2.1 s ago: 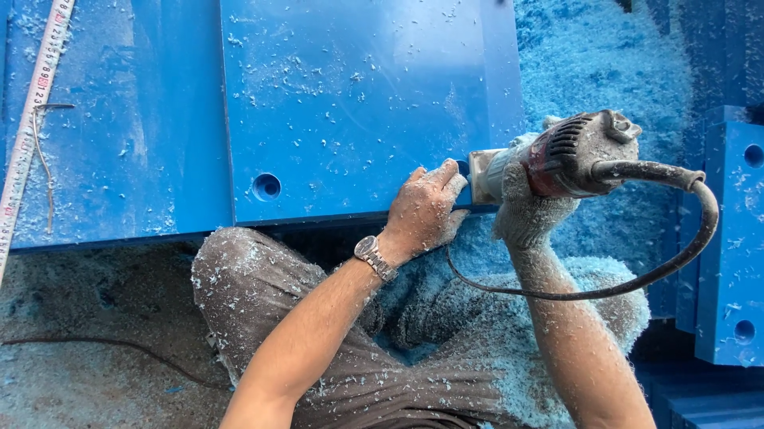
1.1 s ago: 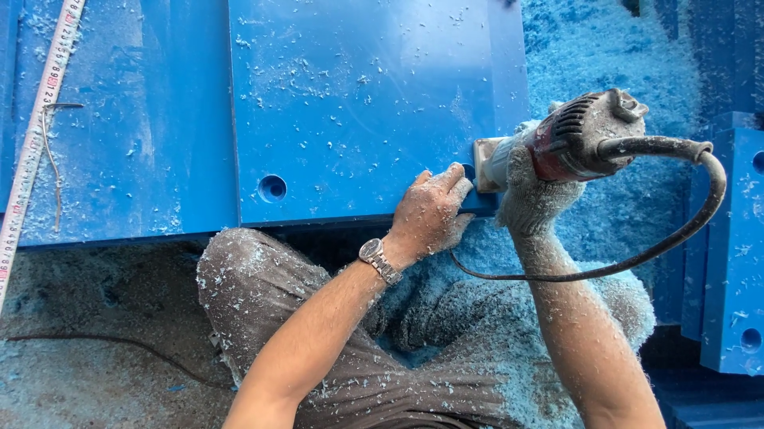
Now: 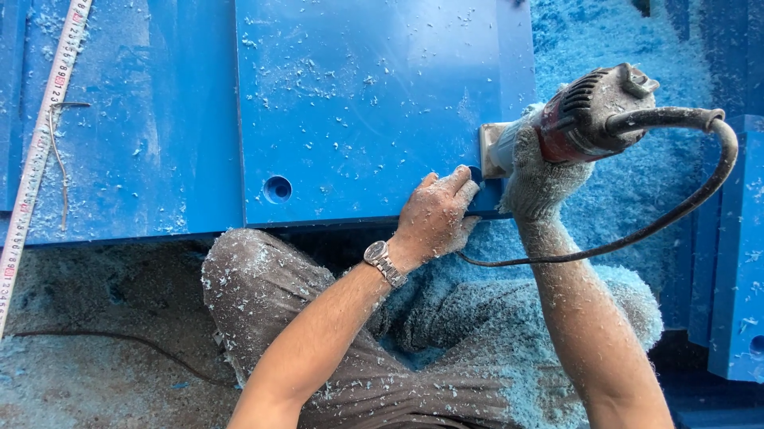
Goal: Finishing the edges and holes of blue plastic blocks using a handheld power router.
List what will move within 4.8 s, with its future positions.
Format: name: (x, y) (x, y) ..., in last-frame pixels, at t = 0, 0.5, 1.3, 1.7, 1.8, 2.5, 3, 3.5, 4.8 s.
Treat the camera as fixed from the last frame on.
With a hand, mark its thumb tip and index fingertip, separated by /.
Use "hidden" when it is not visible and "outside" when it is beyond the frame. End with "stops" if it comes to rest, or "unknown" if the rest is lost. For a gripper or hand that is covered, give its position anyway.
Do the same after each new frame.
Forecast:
handheld power router: (572, 124) (571, 116) (570, 103) (570, 95) (570, 94) (569, 84) (569, 76) (570, 64) (571, 43)
right hand: (523, 129)/(568, 108) (524, 121)/(568, 104) (524, 110)/(570, 95) (523, 103)/(560, 88) (524, 101)/(562, 86) (524, 91)/(563, 78) (524, 83)/(562, 69) (526, 76)/(564, 60) (524, 55)/(568, 40)

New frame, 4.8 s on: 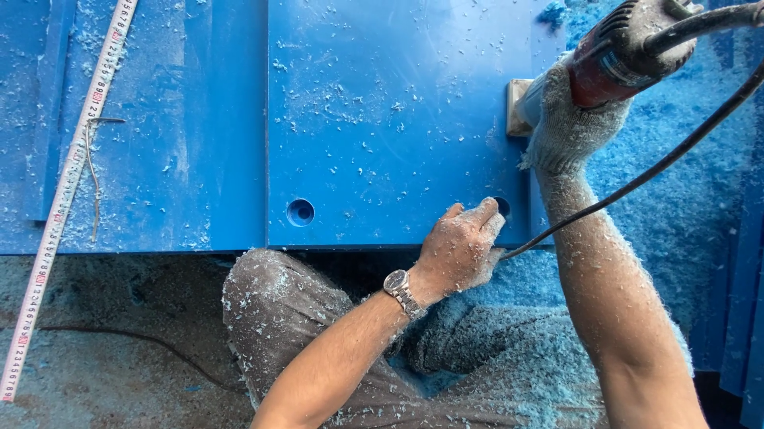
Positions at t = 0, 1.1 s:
handheld power router: (602, 68) (597, 50)
right hand: (552, 78)/(598, 64) (552, 58)/(602, 43)

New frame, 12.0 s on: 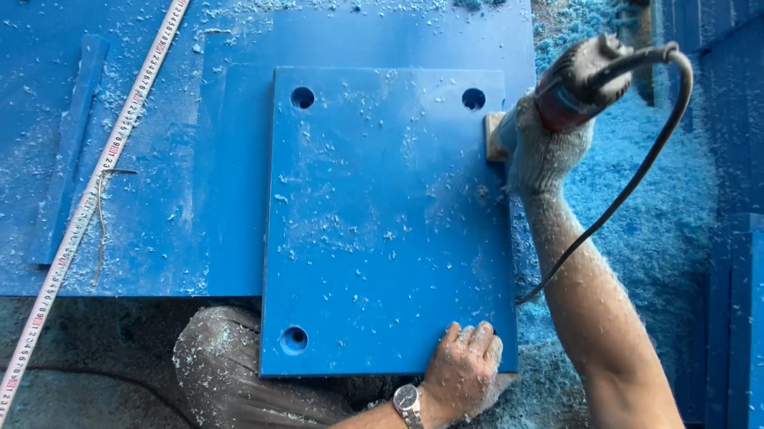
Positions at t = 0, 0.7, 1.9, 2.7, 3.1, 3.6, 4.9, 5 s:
handheld power router: (559, 101) (584, 150) (587, 106) (588, 96) (588, 89) (585, 81) (597, 130) (602, 164)
blue plastic block with four corner holes: (388, 214) (391, 257) (392, 252) (395, 256) (397, 256) (395, 256) (396, 263) (390, 261)
left hand: (510, 387)/(490, 351) (443, 139)/(428, 106) (454, 120)/(436, 96) (458, 124)/(438, 98) (458, 125)/(439, 99) (457, 126)/(438, 99) (462, 133)/(447, 103) (468, 147)/(462, 118)
right hand: (525, 115)/(560, 101) (551, 146)/(580, 136) (542, 114)/(579, 101) (548, 99)/(584, 87) (549, 92)/(587, 79) (544, 86)/(585, 71) (565, 129)/(604, 113) (570, 163)/(605, 144)

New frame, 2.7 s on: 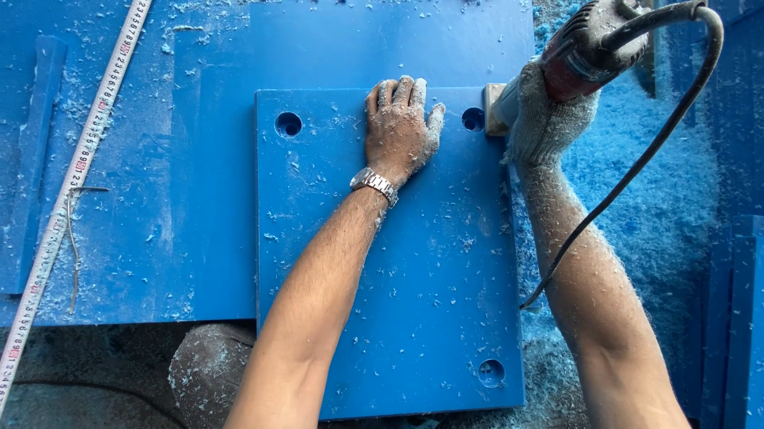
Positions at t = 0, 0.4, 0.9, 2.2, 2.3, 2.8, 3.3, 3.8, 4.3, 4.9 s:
handheld power router: (568, 69) (568, 62) (564, 54) (579, 102) (585, 137) (707, 262) (759, 310) (620, 344) (552, 322) (558, 307)
blue plastic block with four corner holes: (387, 244) (388, 244) (387, 245) (388, 251) (382, 250) (374, 258) (357, 225) (347, 218) (344, 222) (340, 213)
left hand: (440, 108)/(419, 83) (440, 108)/(419, 83) (440, 109)/(419, 83) (445, 117)/(428, 87) (452, 130)/(444, 101) (511, 204)/(480, 149) (466, 312)/(506, 277) (470, 340)/(477, 287) (487, 362)/(490, 302) (495, 355)/(493, 295)
right hand: (528, 75)/(564, 61) (529, 68)/(566, 52) (524, 62)/(563, 44) (547, 104)/(584, 85) (553, 137)/(587, 117) (667, 246)/(708, 226) (719, 299)/(754, 266) (585, 333)/(642, 302) (536, 321)/(586, 295) (513, 312)/(550, 291)

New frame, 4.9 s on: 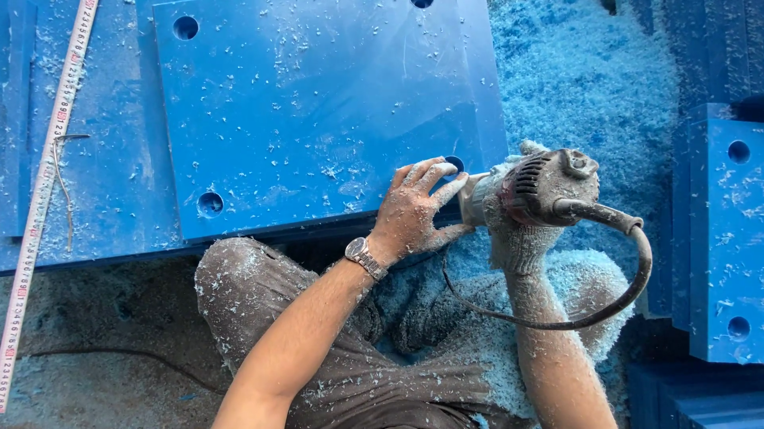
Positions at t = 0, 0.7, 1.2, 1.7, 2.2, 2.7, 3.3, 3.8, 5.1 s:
handheld power router: (529, 191) (537, 192) (540, 189) (537, 188) (538, 179) (541, 167) (540, 152) (540, 138) (535, 105)
left hand: (470, 231)/(464, 175) (473, 232)/(466, 176) (475, 231)/(467, 174) (450, 213)/(450, 181) stops
right hand: (489, 201)/(521, 178) (496, 199)/(519, 184) (498, 202)/(532, 176) (499, 197)/(535, 172) (498, 188)/(538, 161) (498, 176)/(538, 148) (496, 165)/(539, 139) (497, 152)/(543, 127) (493, 120)/(534, 97)

